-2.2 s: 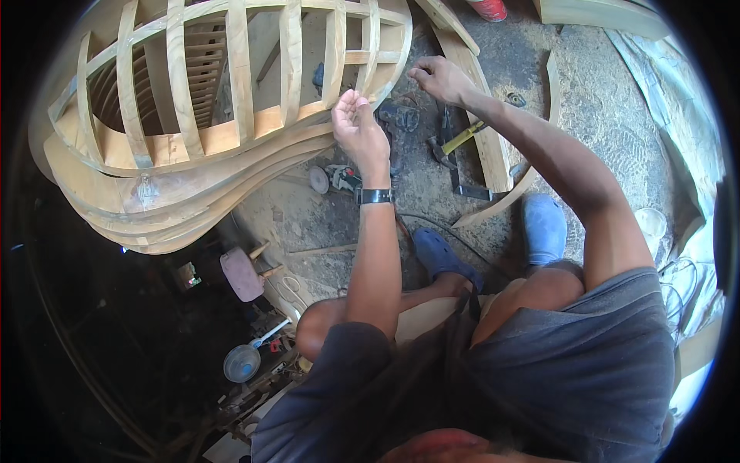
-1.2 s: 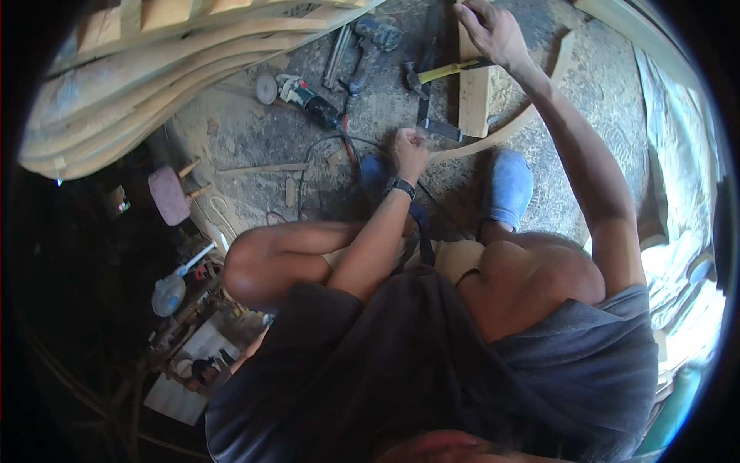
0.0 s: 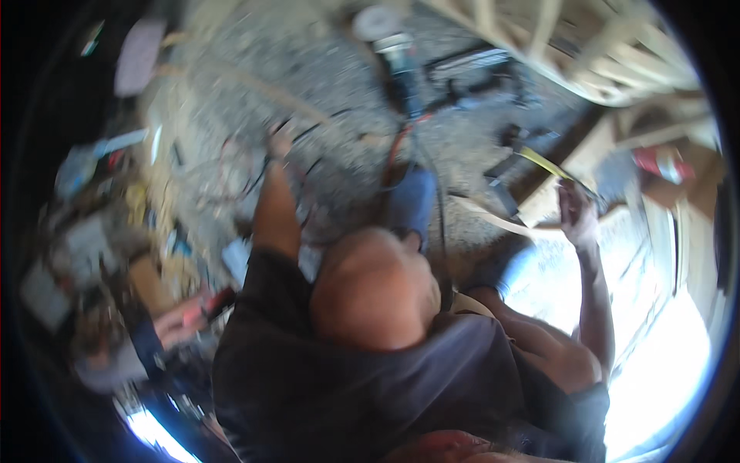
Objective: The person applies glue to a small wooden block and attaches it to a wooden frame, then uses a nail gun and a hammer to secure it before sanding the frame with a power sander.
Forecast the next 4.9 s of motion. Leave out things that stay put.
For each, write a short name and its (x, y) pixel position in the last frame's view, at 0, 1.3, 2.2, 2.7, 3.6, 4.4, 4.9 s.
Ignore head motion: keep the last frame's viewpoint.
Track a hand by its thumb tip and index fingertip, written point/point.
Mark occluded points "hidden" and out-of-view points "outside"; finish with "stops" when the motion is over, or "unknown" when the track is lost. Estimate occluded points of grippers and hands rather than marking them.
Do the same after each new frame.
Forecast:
small wooden block: (614, 70) (614, 70) (614, 70) (614, 70) (614, 70) (614, 78) (614, 357)
short straight wooden strip: hidden (667, 140) (668, 110) (679, 132) (523, 166) (541, 193) (541, 193)
left hand: (336, 130)/(337, 124) (631, 120)/(627, 102) (648, 77)/(634, 26) (654, 83)/(643, 31) (609, 118)/(605, 85) (622, 96)/(609, 79) (588, 375)/(600, 370)
right hand: (582, 199)/(582, 192) (612, 119)/(626, 107) (611, 81)/(623, 77) (613, 102)/(633, 101) (517, 191)/(522, 183) (640, 150)/(629, 148) (675, 184)/(660, 168)

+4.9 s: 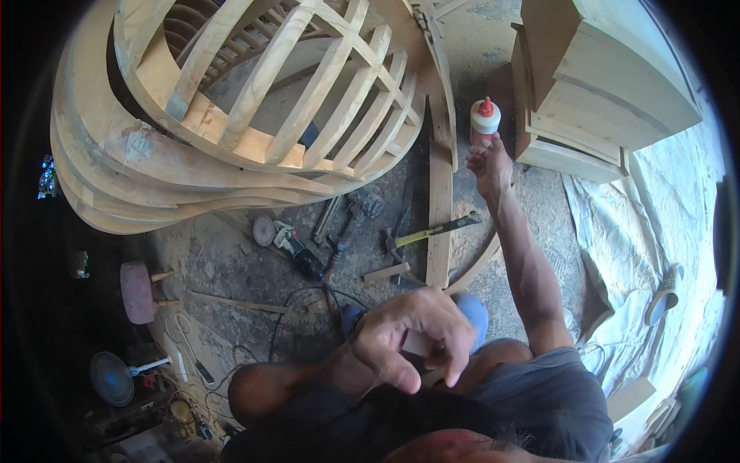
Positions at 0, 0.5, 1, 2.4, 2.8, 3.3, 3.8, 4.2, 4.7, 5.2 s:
small wooden block: (419, 344) (404, 379) (387, 416) (405, 191) (418, 195) (418, 197) (417, 196) stops
white glue bottle with red nozzle: (484, 120) (489, 116) (486, 107) (493, 135) (481, 140) (460, 157) (447, 164) (445, 164) (434, 173) (443, 164)
left hand: (405, 374)/(433, 360) (377, 408)/(419, 395) outside (422, 202)/(404, 180) (436, 208)/(411, 175) (437, 210)/(415, 173) (434, 207)/(413, 174) stops
right hand: (497, 133)/(480, 140) (509, 112)/(488, 103) (500, 105)/(486, 99) (601, 86)/(538, 30) (564, 78)/(520, 37) (512, 85)/(489, 48) (482, 97)/(475, 62) (484, 103)/(476, 63) (461, 115)/(460, 74) (483, 104)/(473, 70)

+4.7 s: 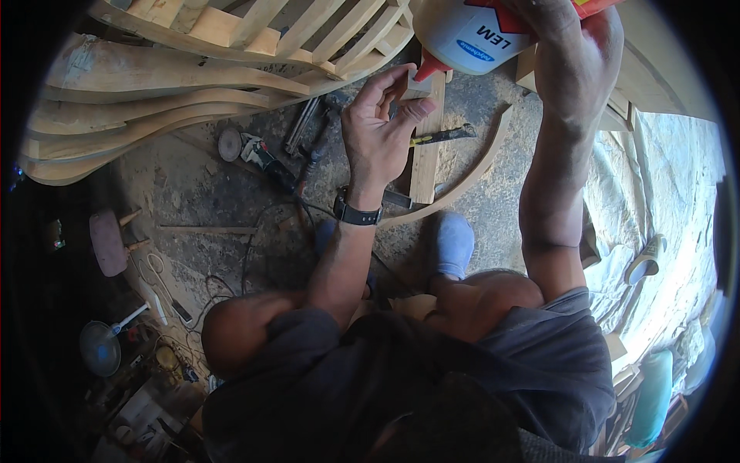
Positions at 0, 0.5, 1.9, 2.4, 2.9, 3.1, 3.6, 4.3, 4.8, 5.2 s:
small wooden block: (419, 83) (419, 81) hidden (385, 71) (390, 77) (394, 74) (385, 73) (363, 67) (376, 73) (363, 72)
white glue bottle with red nozzle: (486, 30) (494, 25) (496, 24) (525, 16) (491, 22) (494, 21) (484, 25) (485, 18) (485, 14) (501, 7)

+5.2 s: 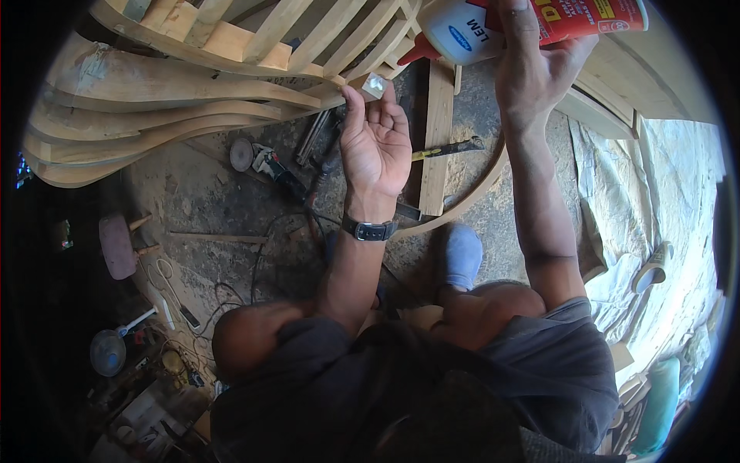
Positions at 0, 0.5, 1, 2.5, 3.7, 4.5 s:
small wooden block: (371, 87) (374, 88) (392, 80) (382, 42) (375, 41) hidden
white glue bottle with red nozzle: (503, 23) (488, 56) (500, 50) (499, 55) hidden hidden
left hand: (337, 92)/(362, 76) (394, 94)/(362, 81) (404, 84)/(385, 65) (392, 49)/(381, 43) (381, 47)/(375, 45) (385, 43)/(371, 45)
right hand: outside (496, 46)/(483, 38) (502, 57)/(491, 46) (389, 55)/(385, 34) (390, 48)/(369, 36) (382, 50)/(372, 42)

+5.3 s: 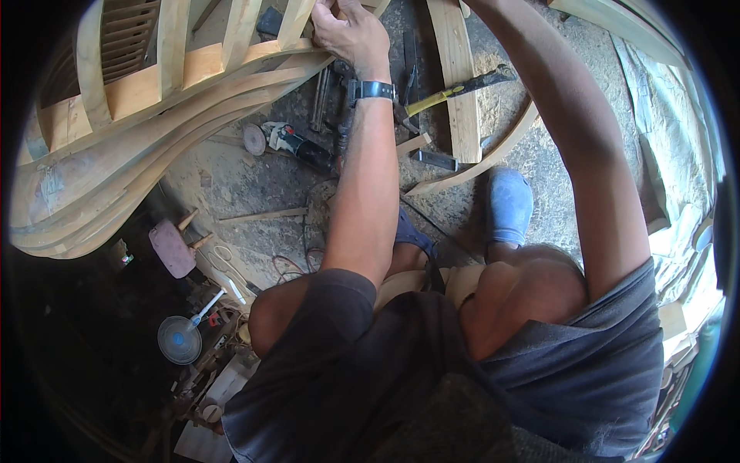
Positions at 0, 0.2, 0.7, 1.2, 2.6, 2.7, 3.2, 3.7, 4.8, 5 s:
claw hammer with yellow and black handle: (446, 94) (446, 94) (446, 94) (446, 94) (446, 94) (446, 94) (446, 94) (446, 94) (435, 98) (443, 44)
left hand: outside outside outside/(322, 0) outside (319, 0)/(291, 5) (317, 1)/(290, 6) outside/(284, 3) stops
right hand: outside outside outside outside outside outside outside outside (435, 102)/(420, 88) (442, 53)/(426, 38)

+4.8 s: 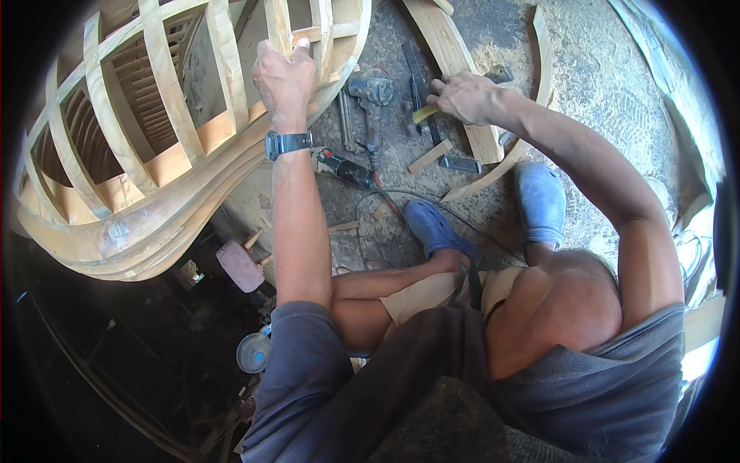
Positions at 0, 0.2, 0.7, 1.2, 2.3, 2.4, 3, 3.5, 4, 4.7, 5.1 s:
claw hammer with yellow and black handle: (445, 103) (421, 53) (370, 5) (360, 8) (477, 60) (479, 55) (450, 77) (441, 76) (444, 101) (449, 95) (436, 92)
left hand: (305, 40)/(281, 49) (304, 42)/(280, 50) (304, 42)/(281, 50) (304, 42)/(281, 51) (288, 36)/(283, 31) (287, 27)/(287, 24) (288, 26)/(283, 21) (339, 47)/(301, 41) (330, 24)/(297, 30) (327, 24)/(307, 29) (324, 27)/(309, 28)
right hand: (451, 106)/(435, 94) (434, 59)/(417, 48) (387, 14)/outside (388, 16)/outside outside outside (385, 5)/outside (449, 77)/(445, 54) (456, 103)/(444, 83) (455, 103)/(448, 81) (389, 47)/(382, 32)

